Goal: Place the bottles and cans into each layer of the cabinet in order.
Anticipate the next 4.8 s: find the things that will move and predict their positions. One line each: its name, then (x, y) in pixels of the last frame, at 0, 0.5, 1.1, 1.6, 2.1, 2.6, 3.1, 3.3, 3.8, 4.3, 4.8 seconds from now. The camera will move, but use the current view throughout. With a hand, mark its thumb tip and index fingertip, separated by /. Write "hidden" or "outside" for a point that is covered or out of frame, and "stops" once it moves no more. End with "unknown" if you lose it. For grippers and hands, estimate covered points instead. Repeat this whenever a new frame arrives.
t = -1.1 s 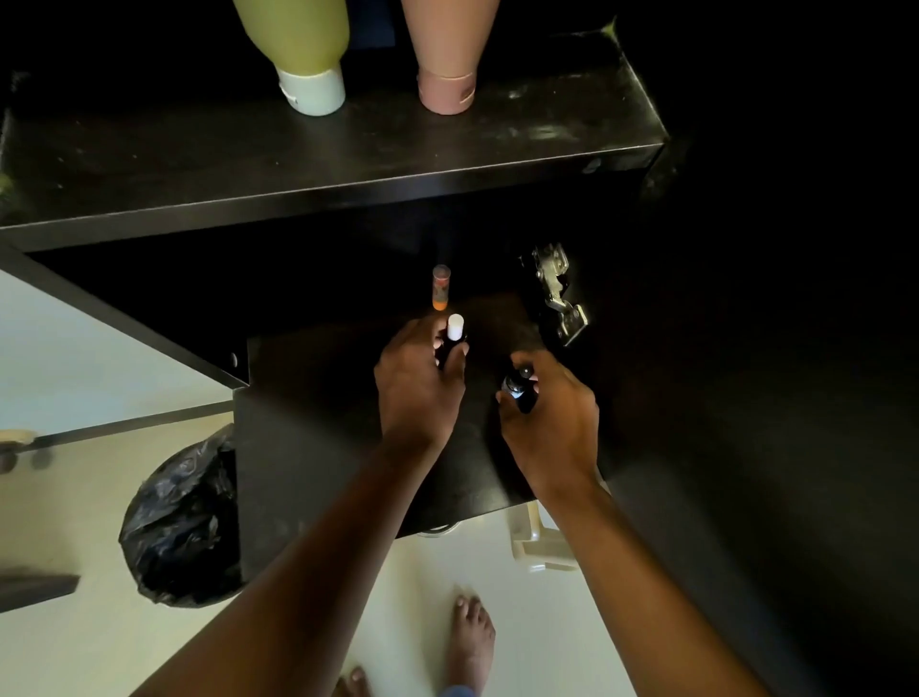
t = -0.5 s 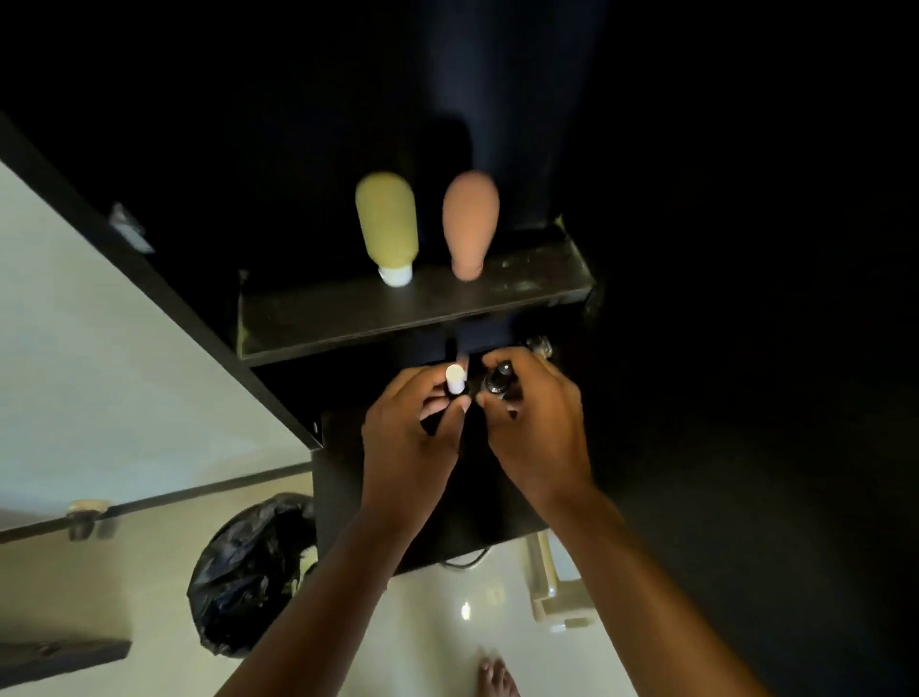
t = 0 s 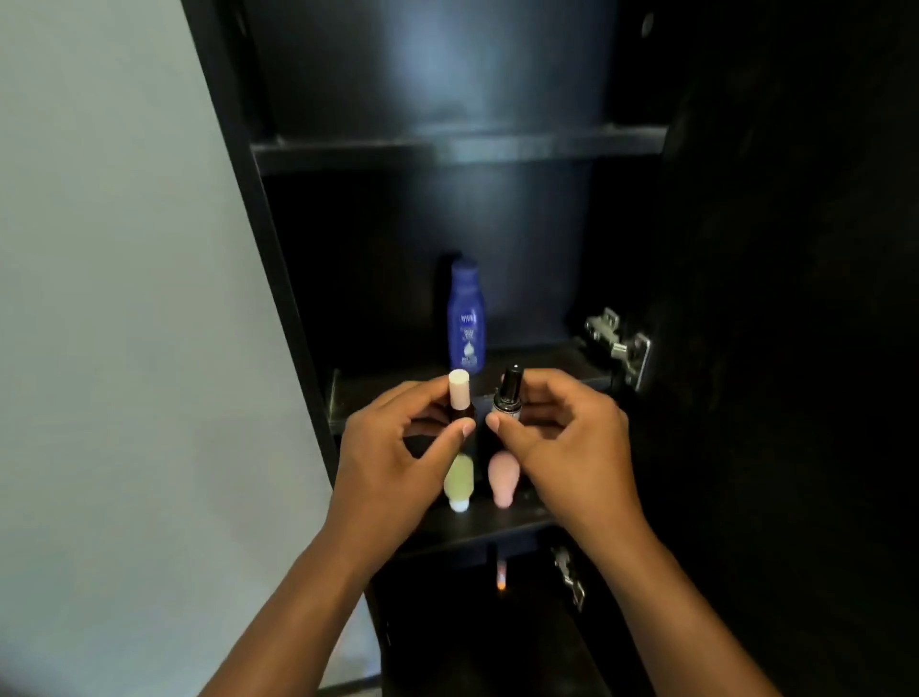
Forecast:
dark nail polish bottle with white cap: (459, 407) (435, 19) (423, 91) stops
pale nail polish bottle with black cap: (508, 398) (543, 31) (512, 93) stops
small tube with orange end: (501, 573) (501, 573) (501, 573) (501, 573) (501, 573) (501, 573) (499, 576) (499, 576) (468, 575) stops
left hand: (470, 425)/(463, 373) (449, 59)/(443, 2) (434, 116)/(426, 93) (448, 108)/(398, 76) (460, 420)/(469, 391) (495, 666)/(481, 615) (487, 675)/(469, 614) (486, 676)/(469, 614) (479, 672)/(461, 612) (477, 677)/(456, 612) (502, 633)/(483, 577)
right hand: (493, 421)/(500, 387) (514, 66)/(530, 21) (498, 102)/(516, 65) (502, 97)/(531, 60) (541, 353)/(542, 342) (511, 604)/(513, 592) (494, 574)/(503, 574) (494, 584)/(500, 578) (471, 578)/(477, 587) (478, 602)/(479, 575) (530, 592)/(533, 563)

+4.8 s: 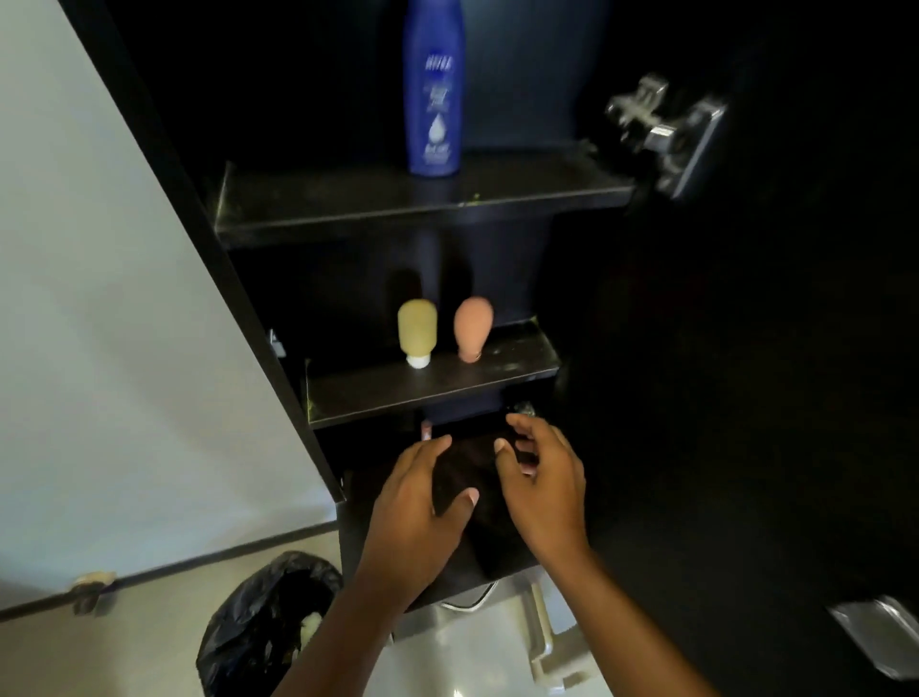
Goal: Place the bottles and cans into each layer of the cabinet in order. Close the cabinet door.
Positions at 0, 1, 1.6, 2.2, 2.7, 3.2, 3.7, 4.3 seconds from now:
black mirrored cabinet door: (761, 374) outside outside outside outside outside (472, 65) (474, 10)

